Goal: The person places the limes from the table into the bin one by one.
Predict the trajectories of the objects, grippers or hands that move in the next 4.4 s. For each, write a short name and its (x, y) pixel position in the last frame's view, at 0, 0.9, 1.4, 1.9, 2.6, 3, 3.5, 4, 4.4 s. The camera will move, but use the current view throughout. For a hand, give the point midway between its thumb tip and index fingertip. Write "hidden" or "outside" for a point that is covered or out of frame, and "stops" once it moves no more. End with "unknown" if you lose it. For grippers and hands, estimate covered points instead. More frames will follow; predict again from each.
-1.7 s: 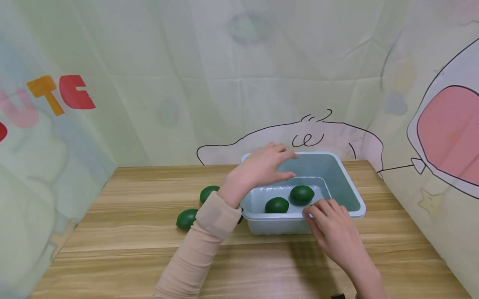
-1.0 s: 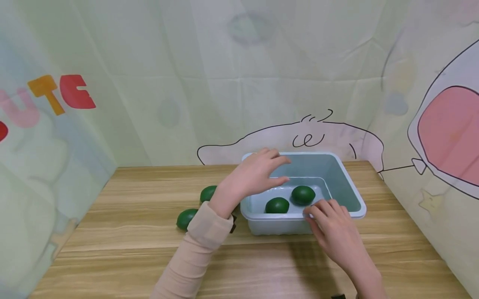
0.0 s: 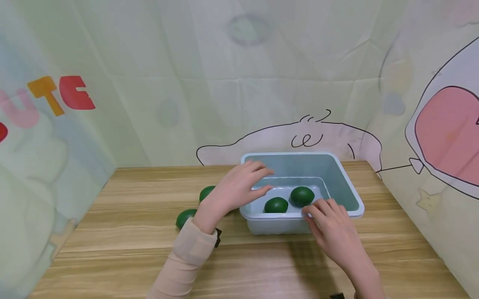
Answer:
green lime: (186, 219) (186, 219) (186, 219) (186, 219) (186, 219) (186, 219) (186, 219) (194, 214) (194, 216)
left hand: (263, 181) (247, 187) (239, 191) (231, 193) (211, 199) (202, 203) (195, 208) (192, 211) (191, 214)

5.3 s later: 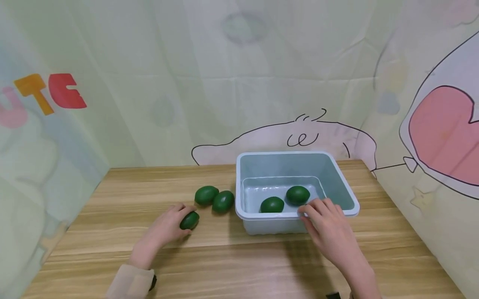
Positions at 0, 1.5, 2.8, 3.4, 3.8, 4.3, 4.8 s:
green lime: (189, 220) (194, 218) (196, 209) (201, 202) (205, 199) (207, 197) (212, 195)
left hand: (186, 219) (192, 216) (193, 207) (197, 203) (200, 200) (202, 197) (206, 194)

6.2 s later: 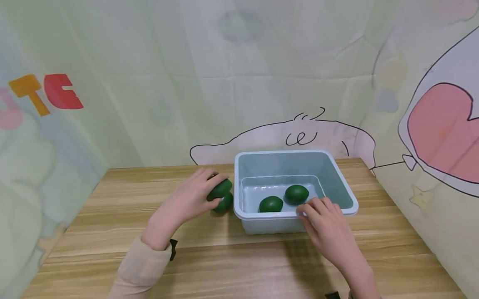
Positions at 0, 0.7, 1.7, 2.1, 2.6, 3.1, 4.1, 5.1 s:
green lime: (219, 190) (227, 186) (240, 181) (247, 180) (253, 180) (258, 178) (273, 172) (279, 167)
left hand: (217, 188) (224, 183) (235, 180) (242, 179) (247, 180) (253, 178) (267, 172) (271, 168)

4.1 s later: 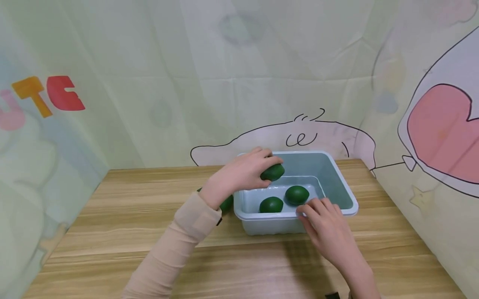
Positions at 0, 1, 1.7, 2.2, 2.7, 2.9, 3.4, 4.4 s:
green lime: (272, 172) (278, 167) (278, 168) (277, 168) (276, 171) (264, 190) stops

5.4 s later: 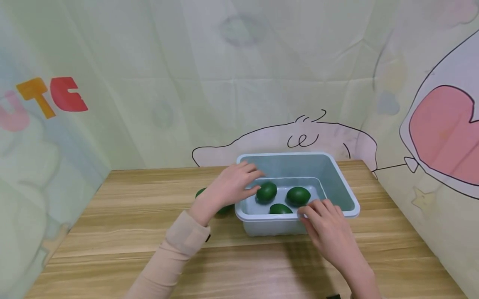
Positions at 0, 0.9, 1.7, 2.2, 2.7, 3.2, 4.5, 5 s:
left hand: (253, 182) (242, 188) (227, 188) (221, 191) (222, 193) (222, 193) (224, 199) (224, 200)

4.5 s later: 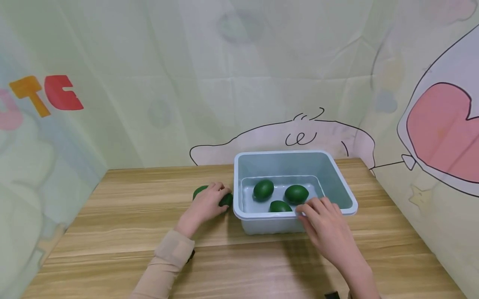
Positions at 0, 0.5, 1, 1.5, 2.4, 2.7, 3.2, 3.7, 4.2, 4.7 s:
green lime: (225, 201) (226, 202) (227, 205) (227, 208) (226, 211) (224, 212) (219, 210) (213, 208) (211, 205) (211, 202)
left hand: (222, 197) (222, 199) (223, 203) (223, 207) (221, 210) (221, 210) (216, 208) (211, 204) (208, 202) (209, 199)

